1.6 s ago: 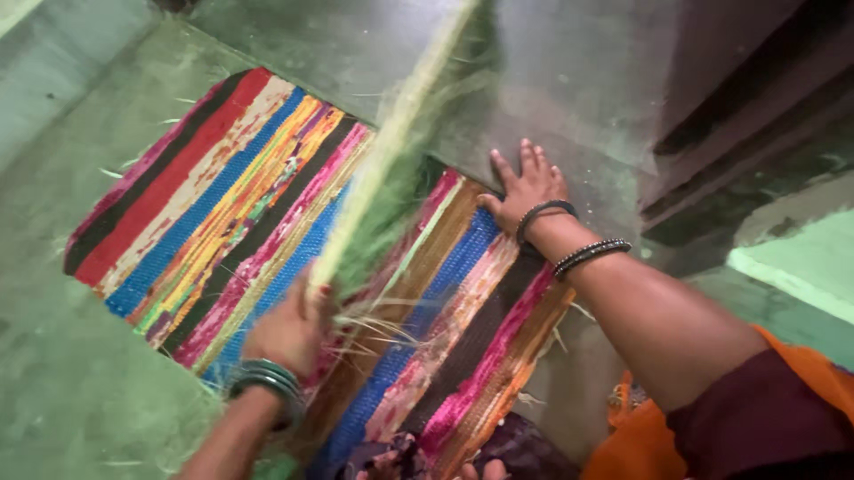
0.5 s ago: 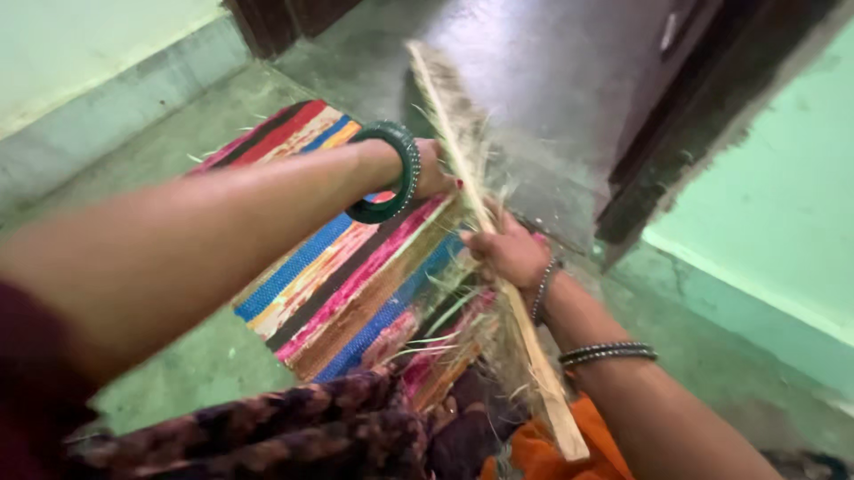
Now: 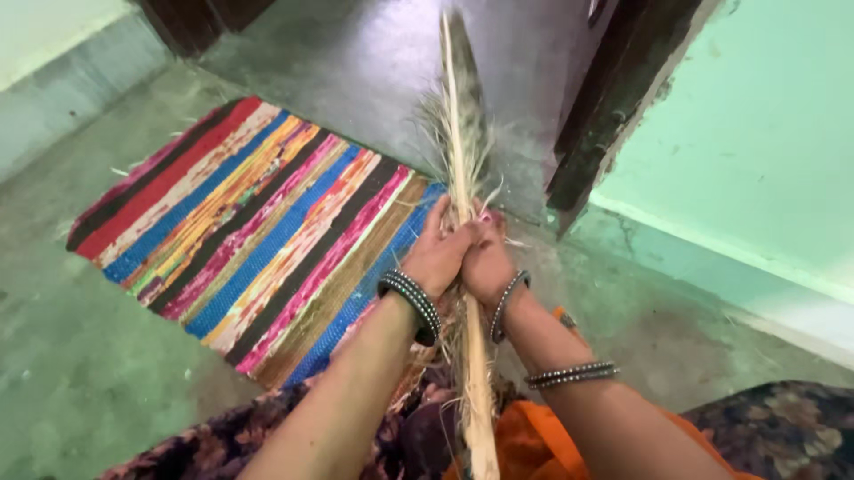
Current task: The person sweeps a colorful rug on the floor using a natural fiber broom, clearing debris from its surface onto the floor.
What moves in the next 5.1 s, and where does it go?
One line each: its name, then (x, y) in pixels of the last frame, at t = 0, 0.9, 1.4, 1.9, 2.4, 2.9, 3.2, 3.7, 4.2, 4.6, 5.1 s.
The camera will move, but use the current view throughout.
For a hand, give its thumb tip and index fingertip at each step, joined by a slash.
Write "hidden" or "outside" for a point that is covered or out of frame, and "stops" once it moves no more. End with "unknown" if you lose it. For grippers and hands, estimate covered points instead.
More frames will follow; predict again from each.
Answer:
natural fiber broom: (463, 207) (422, 219) (446, 192) (362, 211) (445, 188) (404, 182) (453, 194) (411, 190) (412, 199) (431, 190) (403, 201)
left hand: (478, 224)/(445, 199) (442, 211)/(421, 190) (456, 192)/(427, 175) (411, 220)/(349, 200) (445, 209)/(444, 184) (429, 186)/(391, 159) (448, 208)/(449, 185) (438, 196)/(400, 166) (432, 222)/(403, 202) (450, 210)/(422, 180) (433, 219)/(398, 196)
right hand: (458, 230)/(452, 203) (419, 239)/(418, 191) (432, 228)/(435, 193) (390, 247)/(378, 209) (425, 232)/(434, 196) (413, 212)/(422, 169) (424, 221)/(445, 187) (418, 222)/(433, 174) (412, 248)/(417, 208) (427, 233)/(443, 195) (414, 244)/(411, 205)

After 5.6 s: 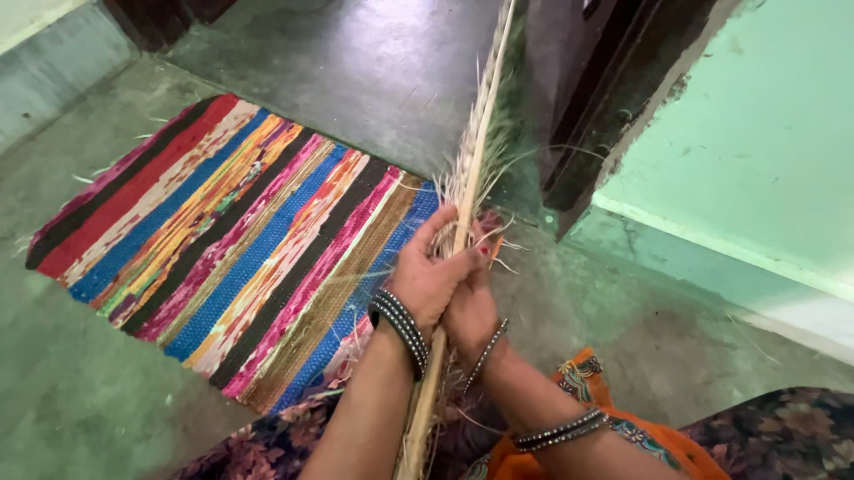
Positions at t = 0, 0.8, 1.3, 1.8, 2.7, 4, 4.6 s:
natural fiber broom: (463, 213) (462, 212) (383, 236) (424, 220) (414, 225) (452, 215) (390, 229)
left hand: (476, 251)/(457, 211) (466, 248)/(455, 215) (429, 252)/(377, 231) (436, 251)/(416, 226) (433, 255)/(407, 236) (464, 250)/(441, 214) (451, 255)/(385, 236)
right hand: (436, 260)/(456, 214) (433, 265)/(457, 219) (408, 279)/(403, 232) (416, 277)/(428, 230) (412, 280)/(419, 222) (437, 268)/(456, 217) (420, 284)/(414, 236)

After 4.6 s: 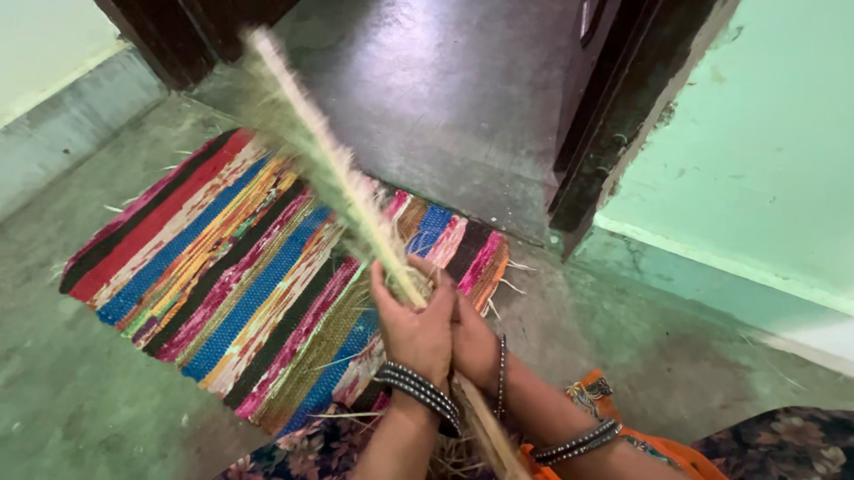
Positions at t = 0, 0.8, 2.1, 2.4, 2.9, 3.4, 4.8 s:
natural fiber broom: (387, 253) (395, 252) (446, 254) (382, 262) (447, 254) (352, 272) (477, 170)
left hand: (447, 278)/(383, 260) (463, 289)/(387, 251) (463, 292)/(434, 260) (430, 284)/(391, 264) (475, 296)/(422, 248) (382, 264)/(379, 252) (424, 194)/(376, 167)
right hand: (417, 308)/(411, 260) (414, 309)/(412, 254) (430, 312)/(453, 257) (415, 324)/(401, 268) (421, 293)/(440, 225) (389, 355)/(387, 287) (459, 183)/(476, 160)

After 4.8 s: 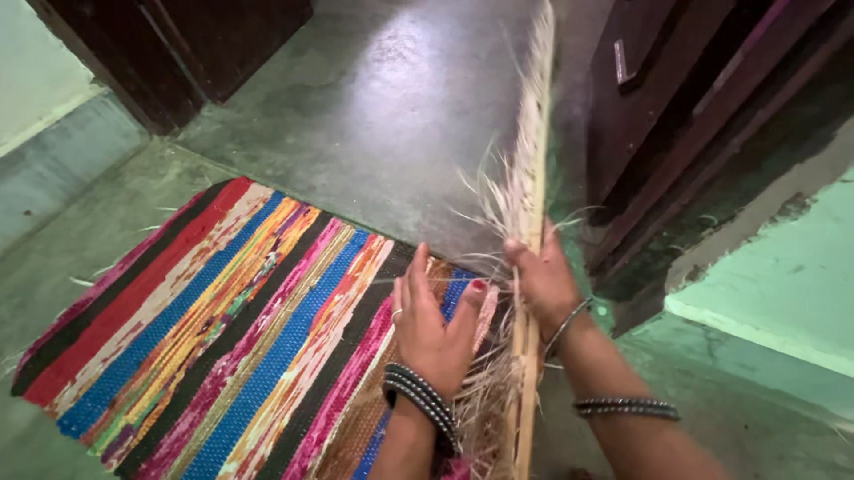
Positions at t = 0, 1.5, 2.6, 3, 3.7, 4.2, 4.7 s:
natural fiber broom: (528, 233) (220, 381) (407, 300) (435, 277) (516, 309) (518, 264) (491, 314)
colorful striped rug: (267, 353) (267, 353) (280, 361) (371, 359) outside outside outside
left hand: (481, 284)/(415, 245) (345, 304)/(259, 252) (439, 335)/(381, 286) (474, 302)/(406, 250) (561, 329)/(481, 265) (555, 300)/(470, 248) (452, 307)/(449, 296)
right hand: (508, 250)/(524, 219) outside/(307, 418) (458, 389)/(464, 362) (602, 265)/(572, 228) outside (609, 377)/(581, 334) (511, 373)/(524, 319)

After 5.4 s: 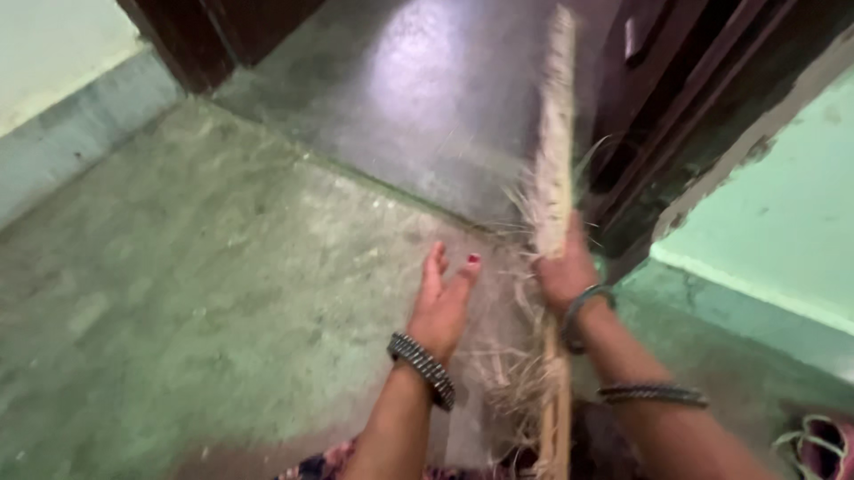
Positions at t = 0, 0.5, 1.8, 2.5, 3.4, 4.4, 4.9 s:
natural fiber broom: (551, 240) (348, 291) (521, 278) (340, 259) (387, 260) (437, 245) (462, 266)
left hand: (470, 257)/(435, 240) (398, 283)/(347, 275) (430, 258)/(383, 224) (442, 262)/(394, 211) (419, 256)/(367, 215) (419, 258)/(395, 226) (445, 277)/(415, 249)
right hand: (542, 264)/(574, 214) (384, 416)/(389, 358) (497, 295)/(526, 245) (402, 393)/(408, 328) (416, 355)/(413, 297) (436, 309)/(452, 266) (457, 333)/(476, 285)

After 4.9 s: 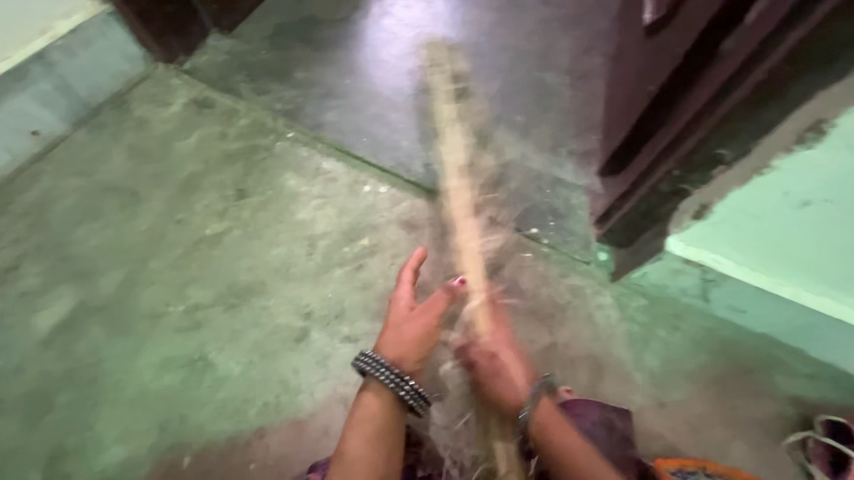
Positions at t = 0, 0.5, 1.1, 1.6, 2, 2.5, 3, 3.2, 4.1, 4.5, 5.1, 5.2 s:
natural fiber broom: (471, 267) (519, 231) (416, 275) (583, 234) (408, 273) (547, 274) (416, 271) (496, 249) (513, 254) (458, 284) (546, 255) (547, 275)
left hand: (453, 282)/(418, 248) (420, 260)/(387, 228) (465, 296)/(414, 257) (509, 274)/(449, 206) (475, 311)/(381, 262) (505, 301)/(442, 231) (461, 309)/(373, 250) (481, 304)/(404, 221) (440, 286)/(358, 204) (450, 309)/(384, 237) (439, 279)/(373, 214) (448, 283)/(384, 220)
right hand: (466, 342)/(486, 287) (510, 293)/(540, 234) (453, 390)/(450, 309) (567, 254)/(588, 195) (425, 376)/(432, 311) (519, 325)/(557, 263) (432, 371)/(431, 309) (485, 315)/(509, 253) (492, 310)/(528, 241) (452, 366)/(474, 294) (517, 300)/(558, 237) (521, 320)/(567, 268)

